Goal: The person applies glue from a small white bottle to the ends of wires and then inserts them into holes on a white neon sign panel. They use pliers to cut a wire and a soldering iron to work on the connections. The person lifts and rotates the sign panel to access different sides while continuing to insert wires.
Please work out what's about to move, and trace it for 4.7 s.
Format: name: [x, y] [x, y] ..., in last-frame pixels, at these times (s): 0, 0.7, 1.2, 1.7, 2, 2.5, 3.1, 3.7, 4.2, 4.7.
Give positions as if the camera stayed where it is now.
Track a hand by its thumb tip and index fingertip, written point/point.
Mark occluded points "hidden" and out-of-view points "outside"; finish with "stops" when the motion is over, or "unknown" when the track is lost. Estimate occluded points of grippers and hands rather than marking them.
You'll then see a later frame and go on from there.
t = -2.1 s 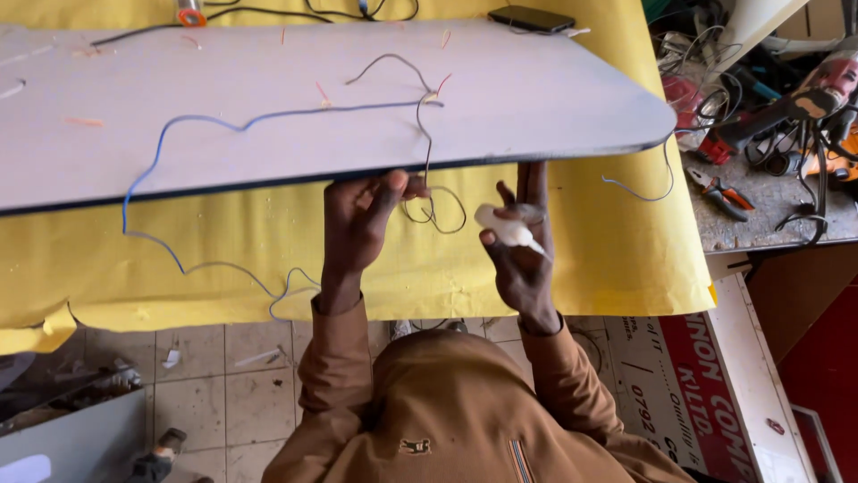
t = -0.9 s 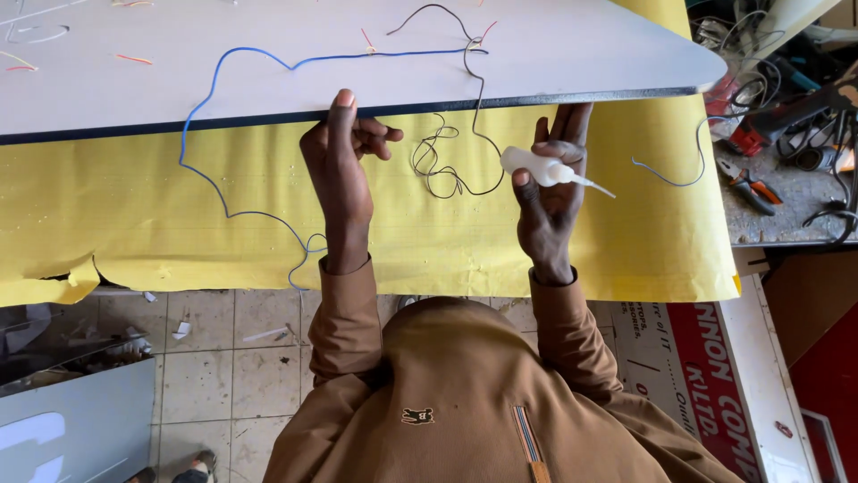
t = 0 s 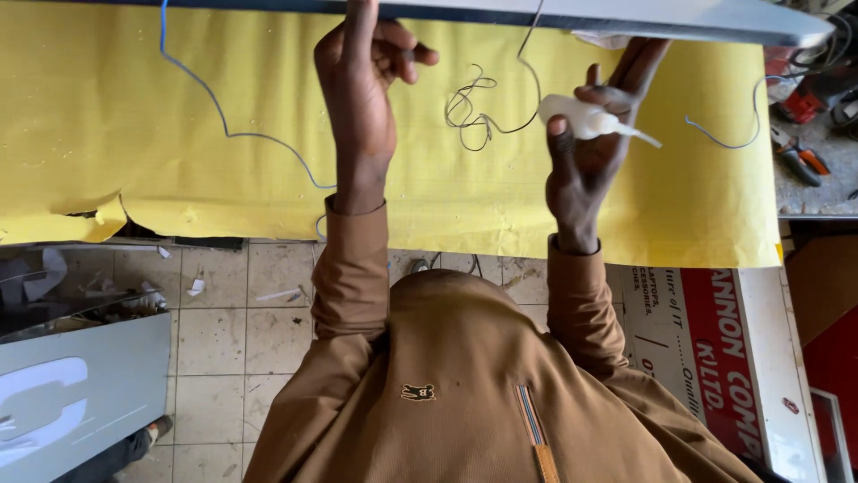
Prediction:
white neon sign panel with wires: [429, 8] outside outside outside outside outside outside outside outside outside
small white glue bottle: [581, 118] [577, 113] [573, 115] [580, 116] [608, 129] [638, 73] [664, 20] [645, 67] [668, 5] [667, 8]
left hand: outside/[411, 47] [384, 9]/[417, 31] [403, 48]/[408, 44] [388, 45]/[382, 53] [391, 24]/[382, 39] [380, 4]/[377, 29] outside [348, 7]/[335, 21] outside outside
right hand: [556, 120]/[576, 101] [554, 117]/[575, 92] [541, 101]/[563, 82] [549, 108]/[570, 96] [594, 102]/[610, 98] [607, 26]/[630, 43] outside [597, 13]/[632, 39] outside outside

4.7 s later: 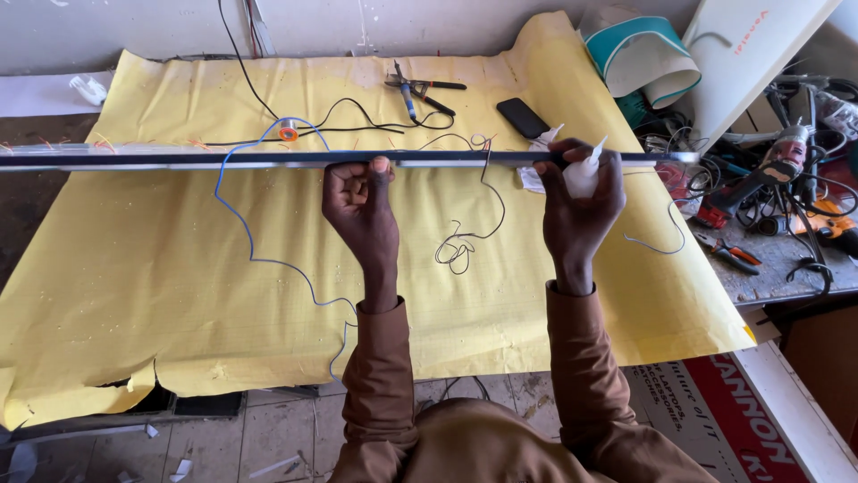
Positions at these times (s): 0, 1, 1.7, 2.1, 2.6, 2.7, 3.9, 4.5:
white neon sign panel with wires: [328, 158] [350, 134] [434, 130] [419, 134] [424, 129] [429, 131] [397, 152] [375, 182]
small white glue bottle: [582, 176] [590, 136] [603, 145] [600, 144] [607, 136] [608, 139] [561, 227] [537, 272]
left hand: [383, 160]/[371, 170] [380, 122]/[375, 141] [375, 124]/[371, 143] [372, 129]/[366, 145] [375, 121]/[370, 137] [375, 122]/[369, 137] [429, 169]/[374, 166] [437, 239]/[387, 244]
right hand: [537, 158]/[565, 164] [541, 127]/[576, 125] [568, 131]/[582, 133] [561, 134]/[580, 133] [570, 127]/[584, 125] [569, 129]/[584, 124] [535, 210]/[551, 201] [526, 264]/[538, 254]

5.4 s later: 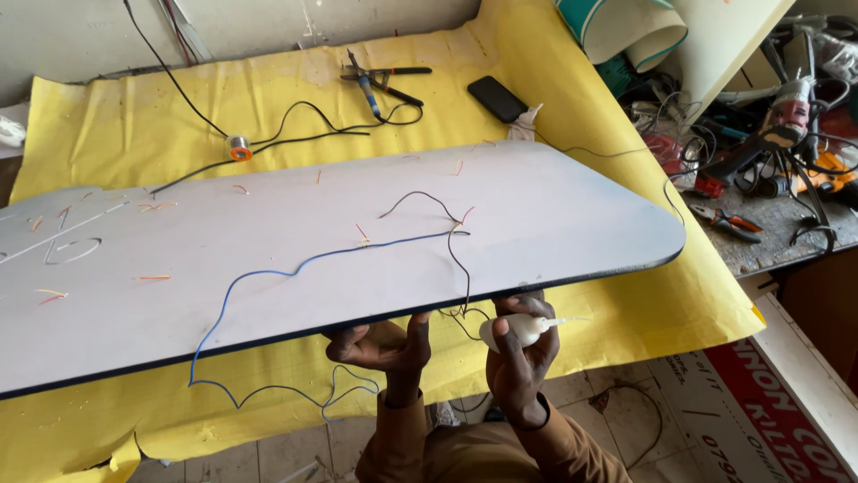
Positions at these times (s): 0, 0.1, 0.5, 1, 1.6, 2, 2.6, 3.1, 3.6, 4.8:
white neon sign panel with wires: [328, 255] [330, 254] [325, 256] [329, 259] [290, 238] [262, 218] [263, 220] [264, 226] [284, 224] [303, 254]
small white glue bottle: [520, 329] [519, 330] [514, 329] [520, 331] [519, 301] [519, 269] [529, 271] [522, 277] [520, 279] [526, 339]
left hand: [418, 316]/[359, 332] [416, 314]/[358, 331] [417, 315]/[359, 331] [421, 319]/[363, 331] [388, 246]/[345, 255] [353, 210]/[334, 211] [341, 227]/[330, 225] [347, 227]/[327, 226] [352, 224]/[325, 223] [386, 290]/[349, 308]
right hand: [501, 324]/[514, 311] [501, 324]/[515, 311] [490, 322]/[502, 308] [496, 321]/[507, 313] [497, 288]/[516, 264] [489, 261]/[507, 227] [500, 261]/[518, 221] [487, 270]/[513, 225] [483, 272]/[514, 224] [496, 334]/[510, 320]

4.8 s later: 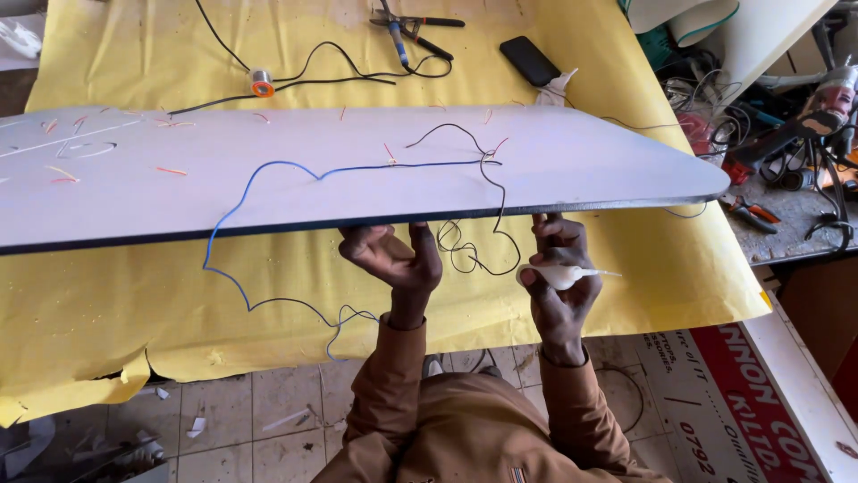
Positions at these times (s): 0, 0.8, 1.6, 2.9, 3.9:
white neon sign panel with wires: [342, 168] [357, 179] [360, 135] [386, 140] [363, 179]
small white glue bottle: [555, 276] [560, 289] [548, 244] [604, 279] [640, 275]
left hand: [421, 215]/[384, 226] [434, 244]/[383, 248] [425, 159]/[369, 167] [411, 157]/[356, 183] [436, 246]/[334, 241]
right hand: [524, 270]/[540, 258] [534, 282]/[544, 272] [516, 240]/[518, 228] [566, 259]/[572, 255] [600, 264]/[600, 263]

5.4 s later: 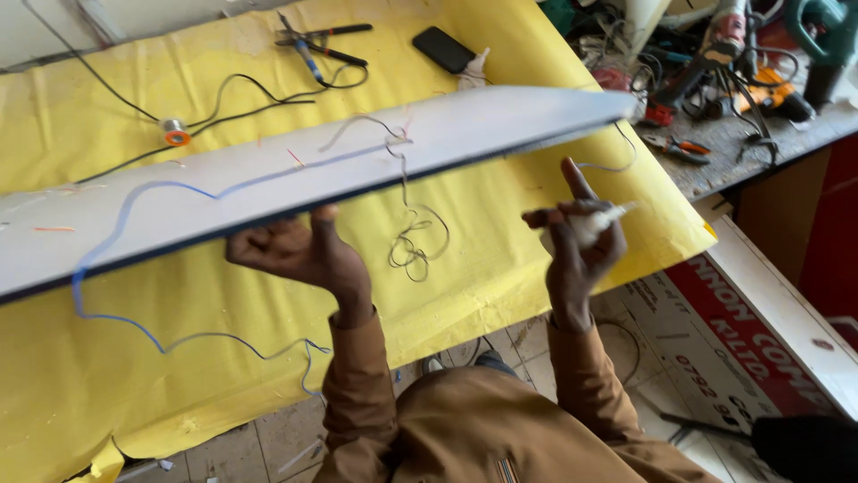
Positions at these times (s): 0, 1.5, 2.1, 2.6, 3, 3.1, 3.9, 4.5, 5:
white neon sign panel with wires: [295, 181] [308, 137] [300, 130] [262, 132] [278, 106] [291, 103] [323, 84] [321, 89] [315, 97]
small white glue bottle: [587, 227] [512, 233] [526, 234] [510, 224] [520, 219] [525, 211] [551, 193] [543, 197] [541, 199]
left hand: [332, 206]/[246, 225] [299, 133]/[239, 158] [303, 153]/[238, 146] [300, 146]/[230, 125] [295, 137]/[229, 110] [291, 139]/[231, 113] [297, 137]/[242, 110] [300, 144]/[252, 119] [300, 145]/[224, 112]
right hand: [549, 212]/[563, 207] [482, 221]/[489, 224] [496, 213]/[506, 219] [479, 210]/[487, 213] [486, 205]/[494, 206] [494, 199]/[501, 200] [522, 179]/[529, 182] [515, 183]/[521, 189] [511, 186]/[519, 191]

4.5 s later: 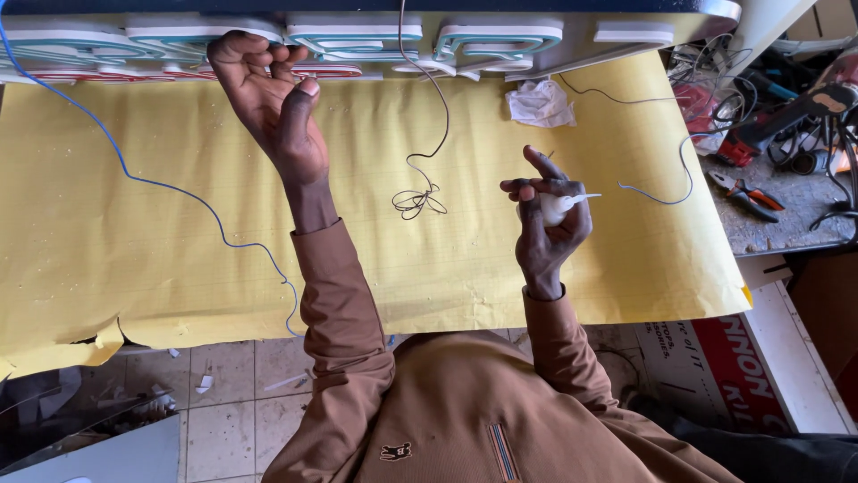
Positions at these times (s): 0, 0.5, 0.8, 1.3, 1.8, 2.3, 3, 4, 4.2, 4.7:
white neon sign panel with wires: [342, 35] [336, 43] [329, 42] [340, 41] [334, 41] [336, 41] [312, 79] [246, 97] [251, 100] [205, 142]
small white glue bottle: [554, 208] [550, 209] [547, 208] [538, 209] [526, 197] [525, 200] [496, 238] [430, 239] [387, 226] [378, 247]
left hand: [310, 88]/[262, 50] [310, 90]/[236, 36] [311, 92]/[237, 40] [310, 93]/[236, 42] [310, 91]/[236, 40] [311, 93]/[236, 43] [303, 132]/[240, 91] [305, 144]/[250, 107] [310, 146]/[254, 109] [326, 202]/[283, 171]
right hand: [528, 185]/[534, 193] [523, 187]/[531, 195] [517, 188]/[524, 194] [504, 193]/[507, 195] [497, 186]/[498, 188] [492, 186]/[494, 188] [461, 226]/[469, 225] [395, 231]/[407, 220] [352, 226]/[362, 203] [340, 240]/[357, 226]

